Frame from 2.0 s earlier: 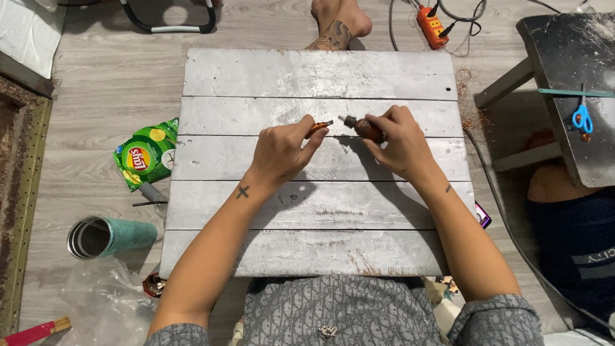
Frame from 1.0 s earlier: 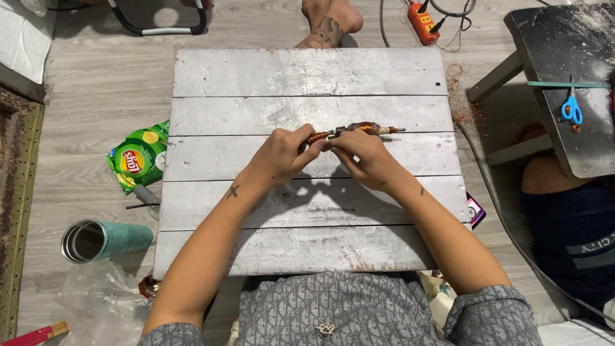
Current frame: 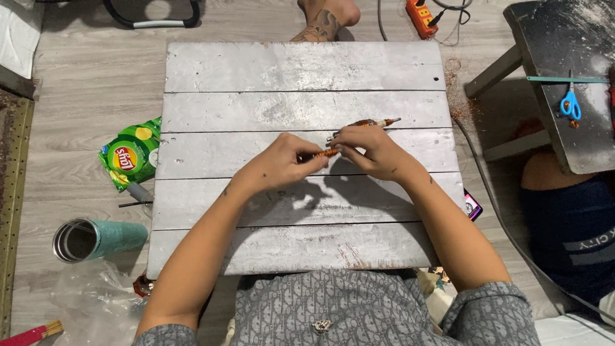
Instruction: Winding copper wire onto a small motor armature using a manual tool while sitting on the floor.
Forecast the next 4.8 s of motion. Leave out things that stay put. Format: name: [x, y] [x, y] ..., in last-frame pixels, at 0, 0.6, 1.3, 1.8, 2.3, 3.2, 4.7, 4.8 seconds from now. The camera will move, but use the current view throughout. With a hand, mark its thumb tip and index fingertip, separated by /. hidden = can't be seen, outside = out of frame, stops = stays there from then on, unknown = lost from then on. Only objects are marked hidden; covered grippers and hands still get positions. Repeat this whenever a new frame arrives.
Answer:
thin rod tool wound with copper wire: [312, 156] [302, 141] [304, 162] [297, 138] [302, 152] [315, 147] [317, 137] [316, 136]
left hand: [325, 156]/[321, 171] [317, 136]/[310, 152] [333, 169]/[315, 161] [319, 133]/[301, 135] [331, 156]/[312, 153] [331, 150]/[317, 151] [348, 136]/[319, 151] [349, 136]/[319, 154]
right hand: [337, 144]/[335, 152] [336, 147]/[331, 144] [338, 141]/[336, 141] [334, 142]/[330, 148] [339, 135]/[337, 143] [345, 135]/[344, 142] [348, 135]/[346, 134] [350, 135]/[344, 134]

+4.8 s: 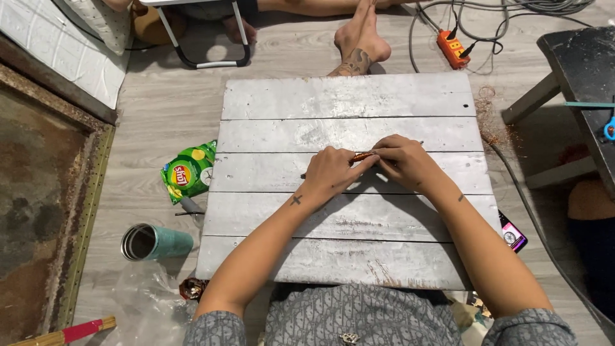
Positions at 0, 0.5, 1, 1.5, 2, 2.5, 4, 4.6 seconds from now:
thin rod tool wound with copper wire: [348, 160] [344, 157] [341, 148] [340, 150] [341, 155] [324, 140] hidden hidden
small motor armature: [400, 151] [383, 165] [386, 158] [384, 162] [380, 168] [377, 161] [406, 150] [415, 140]
left hand: [378, 159]/[350, 176] [372, 152]/[340, 173] [365, 140]/[333, 169] [365, 142]/[335, 167] [369, 154]/[335, 169] [346, 130]/[318, 160] [190, 88]/[205, 129] [89, 124]/[119, 138]
right hand: [379, 159]/[374, 159] [370, 184]/[366, 156] [387, 173]/[371, 140] [382, 175]/[371, 127] [377, 181]/[371, 121] [376, 173]/[362, 133] [406, 165]/[398, 138] [415, 159]/[421, 149]

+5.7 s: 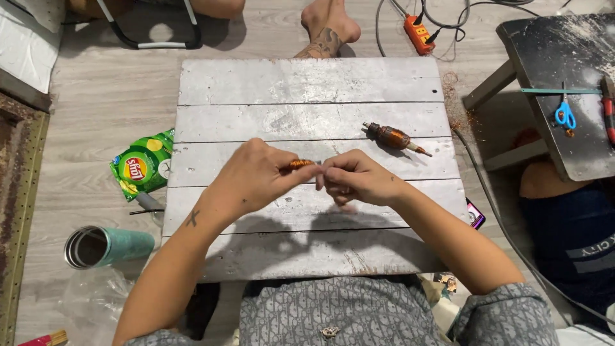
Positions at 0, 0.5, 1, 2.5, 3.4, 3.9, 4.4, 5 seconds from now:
thin rod tool wound with copper wire: [291, 164] [301, 173] [316, 203] [309, 160] [319, 200] [319, 177] [305, 159] [292, 133]
left hand: [318, 168]/[275, 188] [294, 173]/[294, 190] [314, 199]/[301, 215] [302, 162]/[303, 180] [315, 202]/[305, 219] [316, 178]/[314, 195] [301, 159]/[301, 178] [293, 132]/[298, 152]
right hand: [326, 172]/[320, 190] [321, 183]/[316, 183] [325, 159]/[323, 168] [328, 176]/[317, 174] [331, 172]/[322, 175] [338, 172]/[324, 173] [330, 177]/[325, 179] [339, 145]/[334, 124]

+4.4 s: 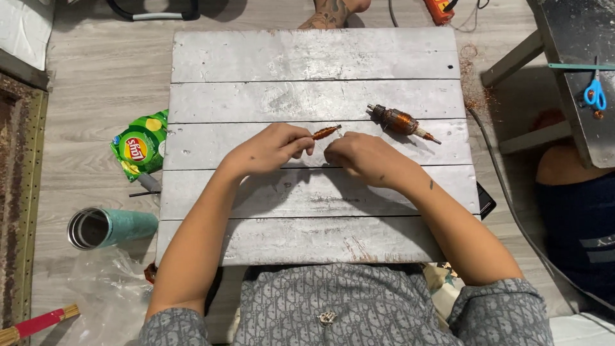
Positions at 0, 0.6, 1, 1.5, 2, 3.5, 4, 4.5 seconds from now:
thin rod tool wound with copper wire: [311, 138] [296, 109] [306, 113] [309, 113] [315, 119] [309, 120] stops
left hand: [307, 138]/[307, 159] [297, 108]/[303, 131] [306, 111]/[310, 135] [311, 108]/[315, 134] [316, 110]/[320, 132] stops
right hand: [338, 157]/[332, 160] [349, 123]/[344, 99] [354, 122]/[341, 114] [336, 137]/[338, 83] [336, 134]/[344, 79] [366, 121]/[358, 108] [367, 127]/[367, 138] [370, 110]/[356, 103]

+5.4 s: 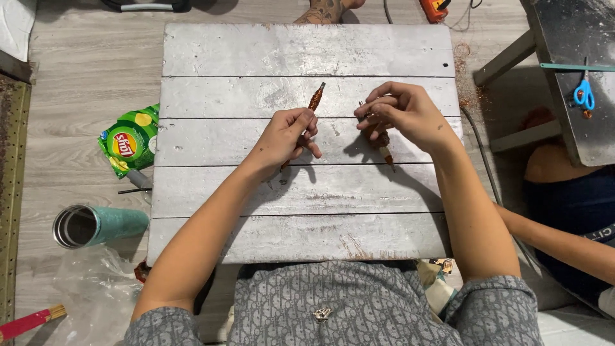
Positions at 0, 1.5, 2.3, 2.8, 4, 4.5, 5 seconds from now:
thin rod tool wound with copper wire: [307, 118] [306, 122] [307, 123] [310, 125] [297, 108] [310, 121] [299, 112]
left hand: [309, 109]/[314, 130] [308, 114]/[311, 134] [308, 113]/[313, 133] [312, 116]/[313, 140] [298, 107]/[305, 130] [309, 119]/[309, 145] [295, 112]/[302, 135]
right hand: [377, 107]/[369, 101] [371, 109]/[370, 99] [390, 102]/[372, 89] [372, 104]/[373, 112] [375, 102]/[380, 117] [328, 134]/[323, 120] [317, 164]/[321, 170]

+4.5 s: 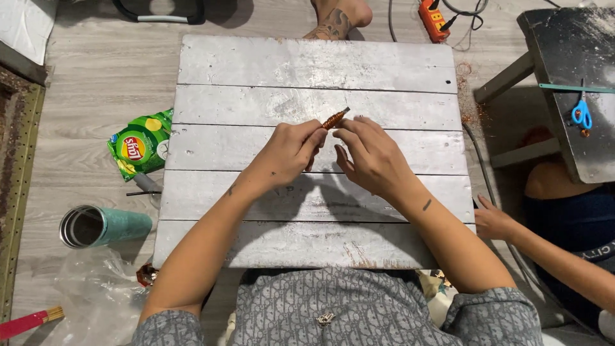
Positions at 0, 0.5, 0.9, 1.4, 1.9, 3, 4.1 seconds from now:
thin rod tool wound with copper wire: [321, 129] [310, 120] [291, 103] [266, 98] [315, 179] [310, 166] [313, 160]
left hand: [320, 127]/[319, 152] [306, 120]/[312, 142] [290, 102]/[296, 124] [270, 83]/[275, 106] [313, 180]/[303, 198] [299, 171]/[306, 180] [304, 169]/[302, 178]
right hand: [337, 141]/[334, 128] [327, 170]/[330, 177] [339, 172]/[336, 182] [349, 139]/[337, 146] [363, 121]/[357, 130] [337, 143]/[329, 156] [339, 138]/[340, 152]

